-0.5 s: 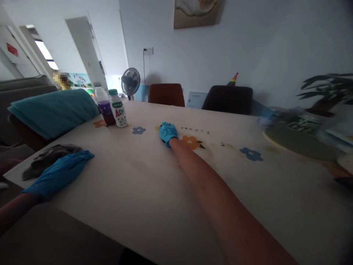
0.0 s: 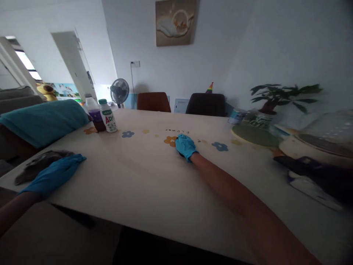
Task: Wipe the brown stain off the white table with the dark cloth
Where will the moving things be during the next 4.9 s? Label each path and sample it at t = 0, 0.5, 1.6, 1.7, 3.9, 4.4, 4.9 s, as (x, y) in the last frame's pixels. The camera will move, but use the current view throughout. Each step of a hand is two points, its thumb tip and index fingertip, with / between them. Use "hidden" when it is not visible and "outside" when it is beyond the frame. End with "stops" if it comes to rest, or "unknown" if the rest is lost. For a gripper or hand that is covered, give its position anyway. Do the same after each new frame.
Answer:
small dark cloth: (180, 151) (186, 149) (131, 152) (111, 156) (158, 139) (199, 147) (217, 157)
right hand: (172, 143)/(175, 139) (214, 151)/(201, 145) (229, 168)/(220, 159) (228, 168)/(219, 159) (262, 155)/(239, 145) (256, 154)/(233, 146) (261, 155)/(236, 147)

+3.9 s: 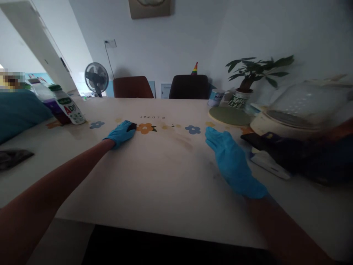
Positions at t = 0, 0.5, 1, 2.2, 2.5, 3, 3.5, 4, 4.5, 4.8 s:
small dark cloth: (131, 127) (174, 131) (190, 139) (182, 127) (180, 124) (165, 125) (142, 128) (116, 132) (172, 132) (180, 127)
left hand: (132, 129)/(133, 127) (174, 133)/(177, 131) (194, 144)/(200, 141) (162, 121)/(161, 123) (188, 128)/(185, 129) (171, 126)/(172, 127) (115, 124)/(117, 125) (118, 133)/(124, 132) (172, 136)/(176, 136) (180, 128)/(184, 129)
right hand: (224, 132)/(207, 124) (218, 131)/(201, 127) (223, 132)/(204, 127) (216, 133)/(204, 131) (230, 130)/(213, 126) (230, 129)/(213, 128) (223, 131)/(208, 132) (212, 135)/(202, 134) (221, 132)/(208, 131) (225, 130)/(210, 127)

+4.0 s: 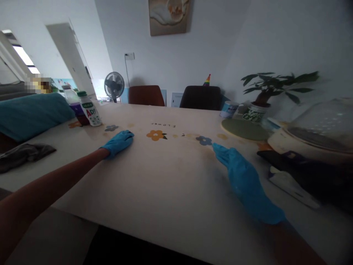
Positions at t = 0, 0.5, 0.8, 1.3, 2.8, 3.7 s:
small dark cloth: (129, 136) (183, 142) (191, 137) (212, 150) (191, 136) (179, 146)
left hand: (130, 138)/(135, 137) (182, 146)/(186, 146) (191, 138)/(194, 140) (216, 150)/(221, 150) (196, 139)/(199, 139) (179, 152)/(183, 147)
right hand: (226, 150)/(215, 147) (237, 148)/(222, 144) (241, 145)/(224, 141) (244, 145)/(227, 141) unknown

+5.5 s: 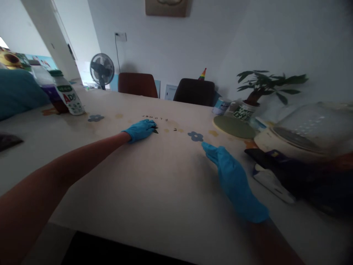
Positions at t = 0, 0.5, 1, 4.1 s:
small dark cloth: (151, 127) (149, 139) (145, 124) (133, 142)
left hand: (153, 129)/(156, 128) (148, 145)/(154, 141) (147, 125)/(149, 124) (131, 148)/(137, 142)

